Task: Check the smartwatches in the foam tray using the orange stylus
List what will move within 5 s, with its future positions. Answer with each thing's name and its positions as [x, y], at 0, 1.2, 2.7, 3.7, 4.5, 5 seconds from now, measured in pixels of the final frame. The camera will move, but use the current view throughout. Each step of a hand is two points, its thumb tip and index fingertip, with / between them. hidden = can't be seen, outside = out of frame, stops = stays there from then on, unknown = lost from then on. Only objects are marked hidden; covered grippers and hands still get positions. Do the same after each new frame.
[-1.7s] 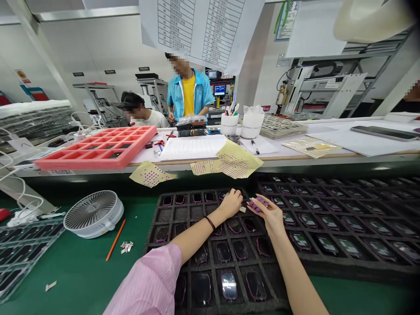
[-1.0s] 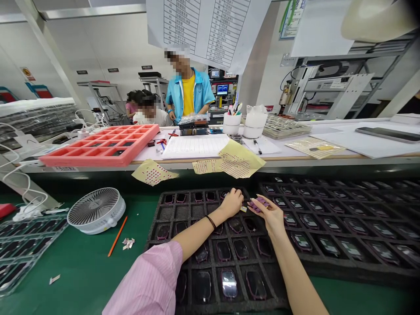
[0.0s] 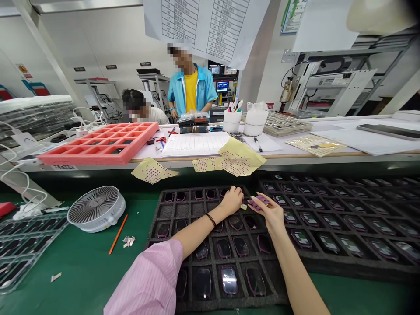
stack of purple smartwatches: [259, 203] [260, 201] [189, 214] hidden [162, 226] [183, 226]
left hand: [241, 200]/[240, 198] [240, 198]/[241, 198] [198, 222]/[201, 202] [182, 214]/[187, 208] [167, 233]/[166, 224] [182, 235]/[189, 224]
right hand: [253, 198]/[257, 193] [253, 197]/[257, 192] [191, 208]/[191, 198] [211, 196]/[208, 196] [214, 204]/[210, 197] [237, 201]/[235, 196]

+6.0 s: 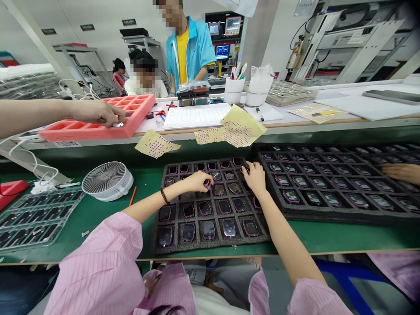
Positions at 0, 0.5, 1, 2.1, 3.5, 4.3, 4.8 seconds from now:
stack of purple smartwatches: [207, 184] [204, 180] [209, 181] [217, 184] [180, 202] [176, 207] [175, 215]
left hand: [205, 189]/[212, 187] [211, 190]/[208, 183] [212, 189]/[214, 182] [216, 192]/[219, 180] [151, 209]/[148, 211] [154, 220]/[162, 219] [157, 226]/[164, 226]
right hand: [244, 167]/[246, 162] [243, 167]/[243, 163] [243, 169]/[242, 164] [215, 180]/[215, 177] [181, 192]/[174, 191] [177, 195]/[166, 199] [171, 204]/[162, 209]

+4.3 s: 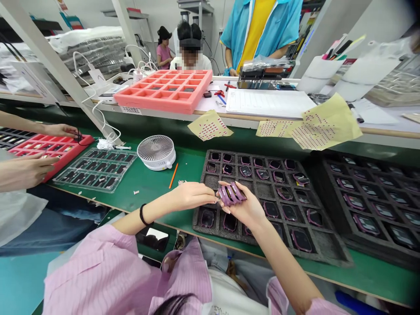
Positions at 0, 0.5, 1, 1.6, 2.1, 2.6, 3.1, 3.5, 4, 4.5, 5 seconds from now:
stack of purple smartwatches: [231, 194] [231, 202] [212, 217] [221, 207] [224, 205] [226, 207] [225, 210] [222, 216] [215, 222] [220, 211] [232, 199]
left hand: [209, 201]/[215, 201] [215, 207]/[217, 209] [205, 219]/[202, 207] [188, 186]/[184, 185] [192, 182]/[189, 182] [214, 210]/[216, 211] [216, 215]/[217, 215] [216, 221]/[208, 214] [209, 217]/[202, 210] [181, 186]/[179, 188] [222, 190]/[222, 190]
right hand: [233, 183]/[221, 183] [228, 190]/[217, 192] [210, 206]/[201, 207] [221, 195]/[208, 193] [223, 192]/[210, 191] [223, 192]/[212, 199] [221, 196]/[214, 205] [219, 203]/[210, 205] [212, 209]/[202, 209] [220, 198]/[207, 194] [236, 190]/[230, 180]

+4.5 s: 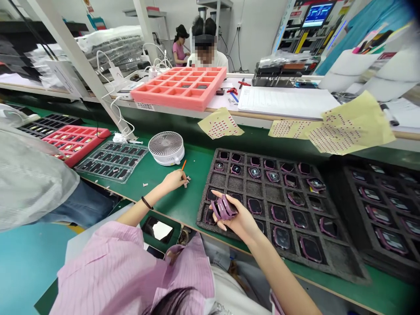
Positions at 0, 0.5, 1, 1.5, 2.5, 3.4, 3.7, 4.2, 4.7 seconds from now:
stack of purple smartwatches: [224, 208] [237, 198] [240, 194] [239, 195] [255, 195] [257, 194] [254, 194] [260, 196] [269, 195]
left hand: [187, 181]/[185, 184] [227, 188]/[228, 188] [219, 185]/[219, 181] [230, 185]/[226, 183] [250, 212]/[248, 189] [223, 181]/[223, 182] [248, 184]/[256, 185] [260, 191]/[261, 186] [262, 200]/[266, 188]
right hand: [225, 195]/[212, 191] [243, 189]/[236, 179] [248, 186]/[242, 179] [248, 187]/[242, 179] [260, 192]/[262, 179] [267, 188]/[263, 176] [264, 188]/[260, 176] [261, 192]/[264, 178] [271, 192]/[278, 178]

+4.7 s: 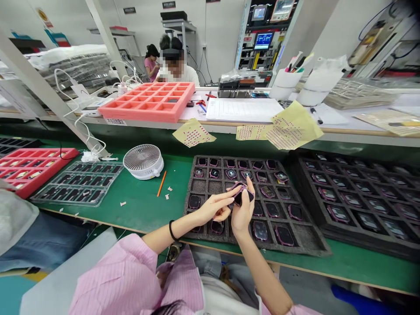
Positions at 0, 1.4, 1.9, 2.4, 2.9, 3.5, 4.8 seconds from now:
stack of purple smartwatches: [242, 194] [242, 182] [242, 184] [253, 177] [247, 178] [245, 179] [244, 181]
purple smartwatch with black face: hidden hidden hidden [231, 171] [232, 179] [231, 179] [200, 181]
left hand: [235, 200]/[240, 188] [246, 191]/[247, 175] [247, 195]/[249, 179] [238, 177]/[231, 168] [236, 176]/[237, 171] [234, 176]/[236, 171] [204, 182]/[207, 178]
right hand: [243, 191]/[248, 178] [241, 181]/[237, 176] [238, 185]/[238, 182] [248, 175]/[247, 171] [240, 181]/[241, 177] [237, 183]/[238, 177] [235, 186]/[235, 180]

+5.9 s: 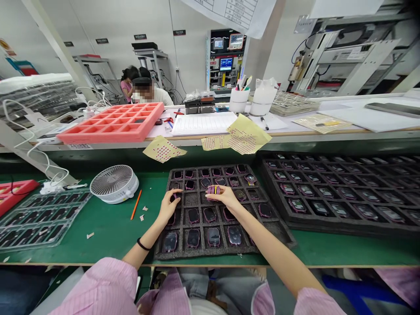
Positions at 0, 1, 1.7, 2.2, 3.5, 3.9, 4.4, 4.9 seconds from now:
purple smartwatch with black face: hidden hidden hidden hidden [239, 195] [239, 195] [245, 191] [244, 181]
left hand: [178, 199]/[181, 192] [208, 204]/[212, 190] [210, 204]/[212, 192] [196, 201]/[201, 196] [225, 184]/[225, 182] [214, 189]/[215, 183] [247, 202]/[243, 193] [247, 186]/[250, 183]
right hand: [206, 196]/[208, 189] [216, 184]/[216, 191] [220, 183]/[216, 182] [247, 178]/[246, 174] [245, 175]/[244, 171] [236, 167]/[235, 164] [249, 196]/[248, 183] [260, 233]/[254, 222]

